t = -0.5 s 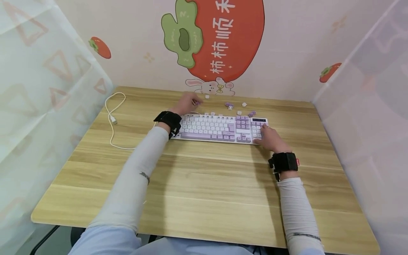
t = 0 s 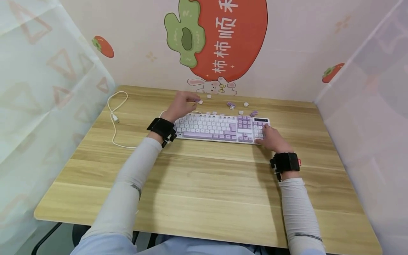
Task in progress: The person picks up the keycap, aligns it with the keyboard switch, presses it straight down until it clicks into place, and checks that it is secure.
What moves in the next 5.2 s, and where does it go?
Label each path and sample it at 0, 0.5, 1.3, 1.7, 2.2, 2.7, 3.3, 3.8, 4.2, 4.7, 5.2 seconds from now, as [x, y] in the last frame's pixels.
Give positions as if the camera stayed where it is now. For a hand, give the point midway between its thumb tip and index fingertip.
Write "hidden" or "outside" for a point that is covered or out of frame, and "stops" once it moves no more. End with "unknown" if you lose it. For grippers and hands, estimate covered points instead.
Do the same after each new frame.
purple keycap: [197, 99] [198, 102] [187, 119] [180, 127] [178, 132] [176, 133] hidden hidden hidden hidden hidden
left hand: [197, 102] [199, 102] [188, 119] [181, 128] [179, 132] [177, 134] stops

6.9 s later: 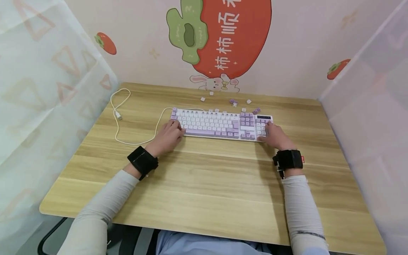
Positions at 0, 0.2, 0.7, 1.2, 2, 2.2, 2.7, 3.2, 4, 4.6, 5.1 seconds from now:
white keycap: [217, 110] [217, 110] [217, 110] [217, 110] [217, 109] [217, 104] [213, 100] [207, 101] [191, 104] [195, 109] [197, 111]
left hand: [178, 135] [177, 135] [201, 116] [215, 107] [214, 109] [215, 105] [213, 101] [208, 101] [190, 105] [196, 111] [195, 111]

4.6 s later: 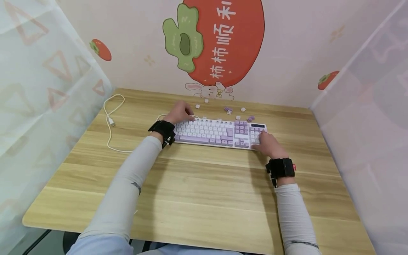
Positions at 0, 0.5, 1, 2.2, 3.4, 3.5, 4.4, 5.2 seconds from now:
white keycap: [205, 118] [205, 118] [205, 118] [205, 118] [205, 118] [205, 118] [203, 114] [203, 109]
left hand: [191, 117] [190, 118] [190, 119] [186, 119] [202, 117] [201, 117] [200, 114] [203, 112]

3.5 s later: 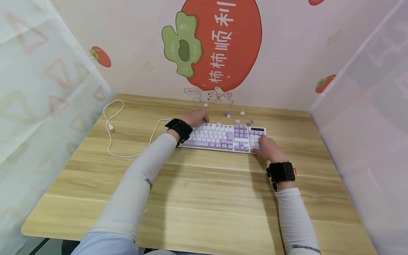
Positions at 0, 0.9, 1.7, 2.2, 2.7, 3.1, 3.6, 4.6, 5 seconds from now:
white keycap: [205, 121] [203, 118] [202, 113] [198, 113] [204, 116] [206, 120] [215, 105] [215, 112] [218, 119]
left hand: [200, 121] [200, 118] [202, 116] [199, 117] [206, 117] [206, 114] [205, 104] [213, 113] [216, 117]

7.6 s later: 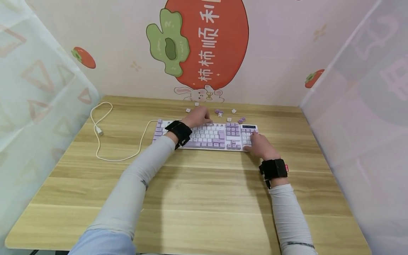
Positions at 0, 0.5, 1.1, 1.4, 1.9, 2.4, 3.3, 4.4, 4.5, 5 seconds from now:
white keycap: [188, 110] [188, 110] [188, 110] [188, 110] [188, 110] [188, 110] hidden [182, 112] [182, 110] [183, 98]
left hand: [209, 123] [209, 123] [208, 122] [207, 123] [207, 122] [206, 122] [195, 111] [180, 114] [180, 111] [181, 98]

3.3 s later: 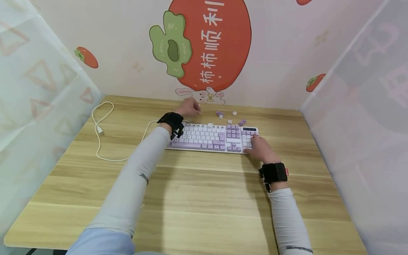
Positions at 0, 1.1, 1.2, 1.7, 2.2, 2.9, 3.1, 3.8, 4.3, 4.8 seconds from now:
white keycap: hidden [183, 113] [183, 112] [185, 99] [177, 98] [169, 121] stops
left hand: [197, 113] [182, 115] [182, 112] [182, 99] [175, 99] [167, 121] [166, 121] [164, 124] [165, 122] [207, 120]

